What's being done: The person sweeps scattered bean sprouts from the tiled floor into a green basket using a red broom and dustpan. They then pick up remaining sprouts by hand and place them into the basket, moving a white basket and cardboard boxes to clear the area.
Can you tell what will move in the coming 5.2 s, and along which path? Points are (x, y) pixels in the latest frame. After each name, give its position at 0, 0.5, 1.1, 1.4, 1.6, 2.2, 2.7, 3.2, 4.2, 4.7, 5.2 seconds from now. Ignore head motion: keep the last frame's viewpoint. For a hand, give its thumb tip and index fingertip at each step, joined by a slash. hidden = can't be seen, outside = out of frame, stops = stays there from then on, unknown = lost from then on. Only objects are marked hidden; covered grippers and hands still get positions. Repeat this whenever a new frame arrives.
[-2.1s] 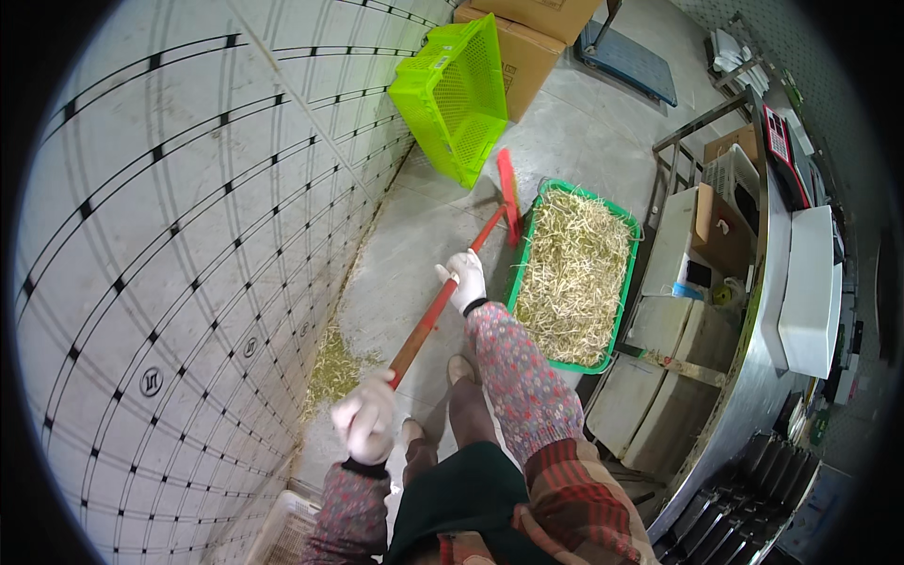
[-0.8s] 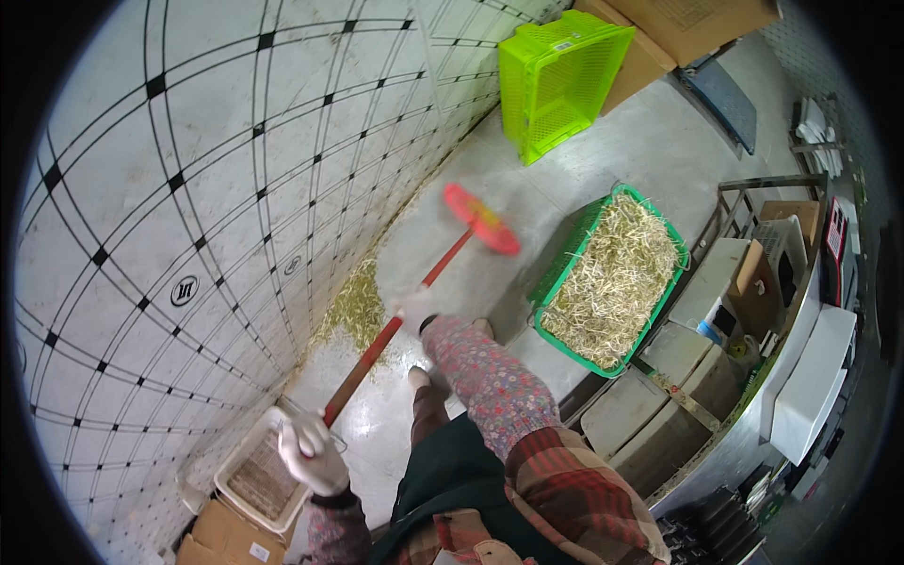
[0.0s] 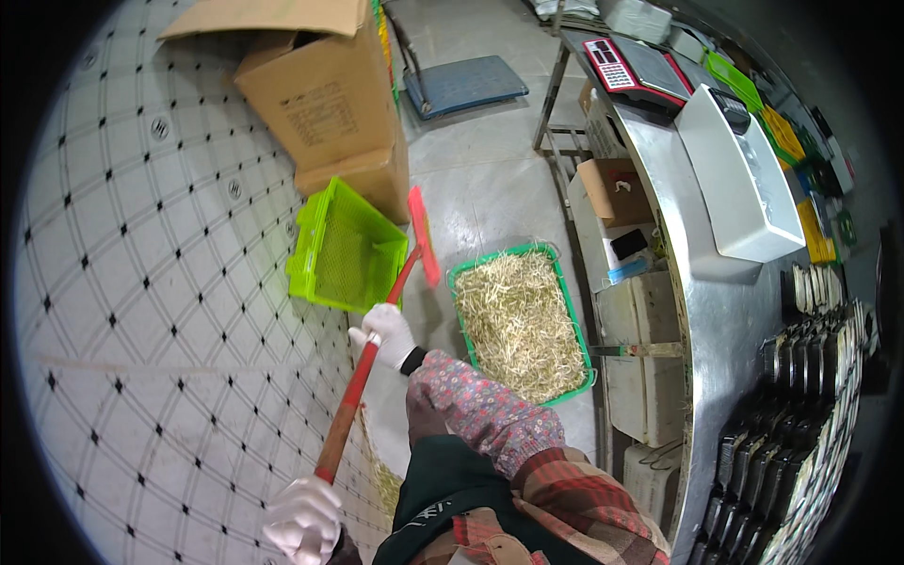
red broom: (384, 314) (509, 240) (394, 295) (384, 351) (389, 399) (409, 541) outside outside outside outside outside
left hand: (315, 541)/(324, 541) (410, 238)/(415, 245) (301, 311)/(302, 334) (301, 395)/(305, 424) (293, 470)/(304, 496) outside outside outside (452, 564)/(454, 559) outside outside
right hand: (357, 333)/(374, 335) (471, 238)/(479, 237) (373, 303)/(380, 303) (369, 356)/(375, 355) (374, 415)/(376, 413) outside/(404, 563) outside outside outside outside outside

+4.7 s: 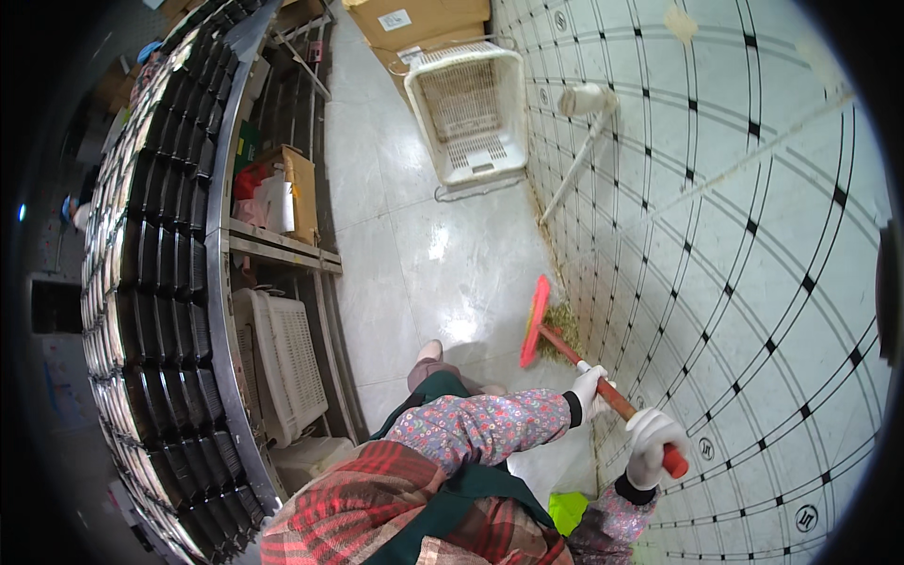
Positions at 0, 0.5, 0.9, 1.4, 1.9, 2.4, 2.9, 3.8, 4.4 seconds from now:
red broom: (576, 360) (552, 215) (538, 175) (518, 218) stops
handful of bean sprout scraps: hidden hidden hidden (559, 336) (563, 324) (571, 336) (578, 370) hidden hidden
left hand: (604, 369)/(603, 374) (563, 191)/(570, 196) (546, 169)/(567, 195) (526, 307)/(510, 316) (561, 304)/(554, 294) (571, 317)/(567, 309) (569, 363)/(570, 361) (507, 415)/(512, 410) (535, 304)/(523, 300)
right hand: (649, 437)/(650, 440) (602, 275)/(619, 262) (564, 383)/(561, 382) (518, 376)/(509, 364) (565, 341)/(562, 346) (575, 333)/(576, 340) (570, 377)/(569, 378) (453, 500)/(452, 499) (524, 359)/(522, 367)

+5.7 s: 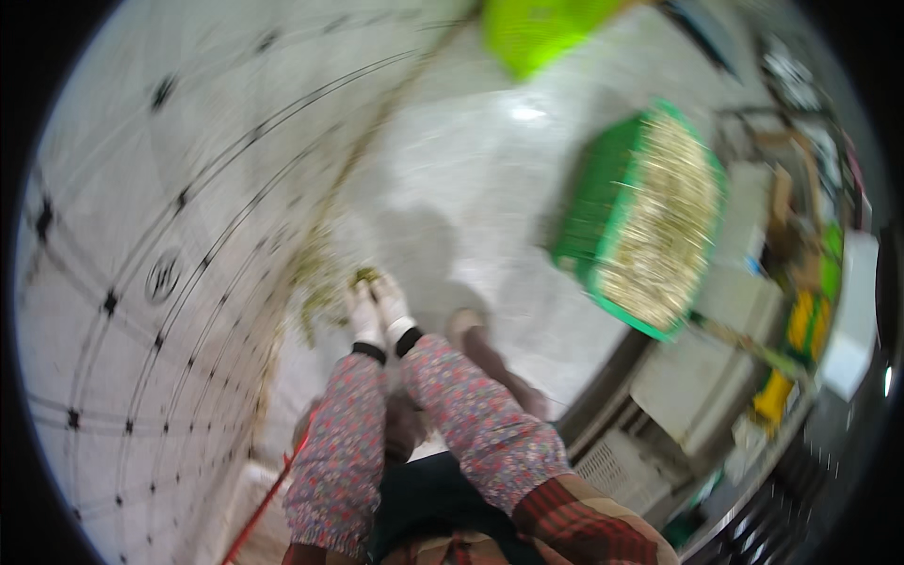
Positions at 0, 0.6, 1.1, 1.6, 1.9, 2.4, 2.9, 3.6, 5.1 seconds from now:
blue metal hook rod: hidden hidden hidden hidden hidden hidden (607, 496) (680, 506) hidden
handful of bean sprout scraps: (367, 278) (753, 225) hidden hidden hidden hidden hidden hidden hidden
left hand: (363, 279)/(363, 273) (761, 232)/(744, 197) (669, 265)/(635, 274) (816, 307)/(810, 267) (487, 317)/(471, 297) (358, 348)/(345, 352) (432, 358)/(413, 347) (625, 332)/(607, 302) (768, 12)/(761, 16)
right hand: (378, 278)/(378, 268) (744, 236)/(737, 228) (754, 305)/(753, 299) (677, 354)/(657, 317) (716, 428)/(706, 411) (624, 489)/(623, 493) (622, 506)/(618, 507) (655, 497)/(645, 492) unknown

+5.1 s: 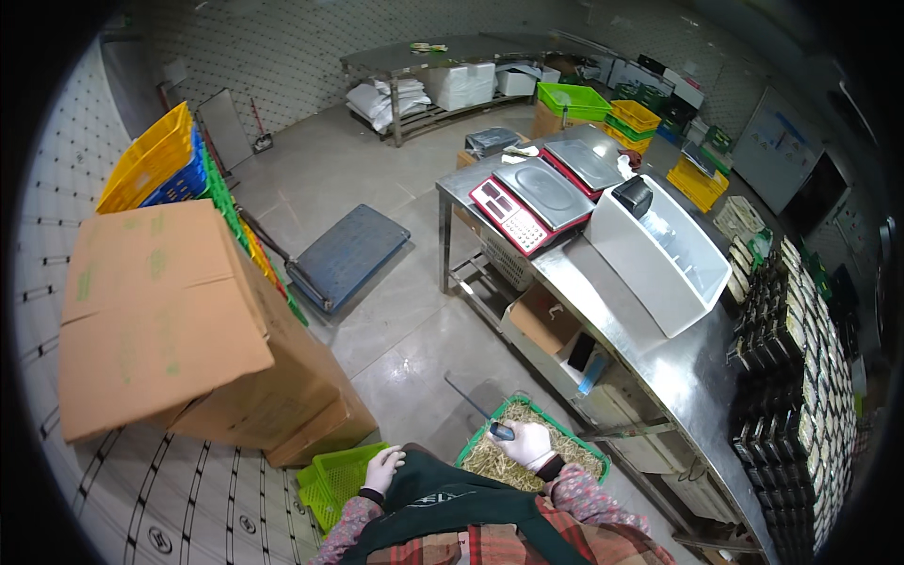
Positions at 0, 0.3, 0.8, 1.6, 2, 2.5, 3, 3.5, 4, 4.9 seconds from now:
blue metal hook rod: (477, 407) (447, 351) (412, 278) (408, 181) (404, 179) (408, 168) (414, 167) (446, 162) (436, 144) (395, 172)
blue platform trolley: (349, 254) (349, 254) (349, 254) (349, 254) (349, 254) (349, 254) (349, 254) (349, 254) (347, 207) (334, 204)
left hand: (395, 450)/(398, 445) (392, 339)/(397, 339) (379, 309)/(382, 311) (335, 319)/(338, 319) (359, 264)/(360, 269) (361, 255)/(362, 261) (355, 259)/(352, 261) (338, 256)/(333, 258) (288, 207)/(270, 213) (246, 215)/(245, 220)
right hand: (489, 435)/(502, 429) (452, 364)/(464, 367) (424, 292)/(433, 302) (434, 192)/(445, 196) (440, 191)/(450, 191) (442, 182)/(450, 182) (449, 182)/(456, 183) (467, 191)/(475, 194) (455, 161)/(461, 165) (401, 173)/(407, 177)

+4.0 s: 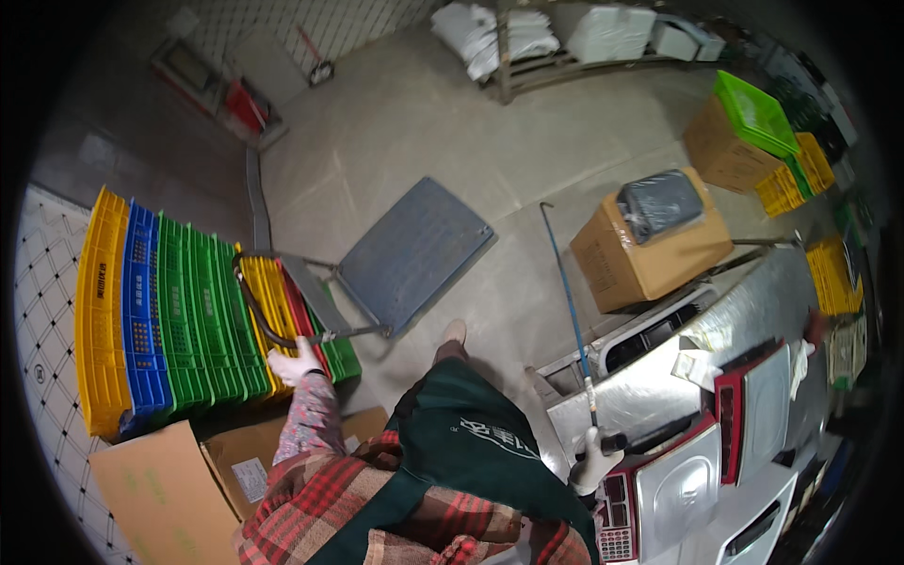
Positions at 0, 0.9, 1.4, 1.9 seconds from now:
blue metal hook rod: (575, 322) (489, 256) (547, 304) (581, 286)
blue platform trolley: (412, 254) (394, 237) (395, 238) (406, 231)
left hand: (305, 340)/(280, 352) (259, 295)/(259, 303) (261, 279)/(259, 291) (274, 252)/(271, 263)
right hand: (593, 427)/(598, 438) (499, 280)/(507, 286) (557, 327)/(560, 342) (584, 312)/(587, 319)

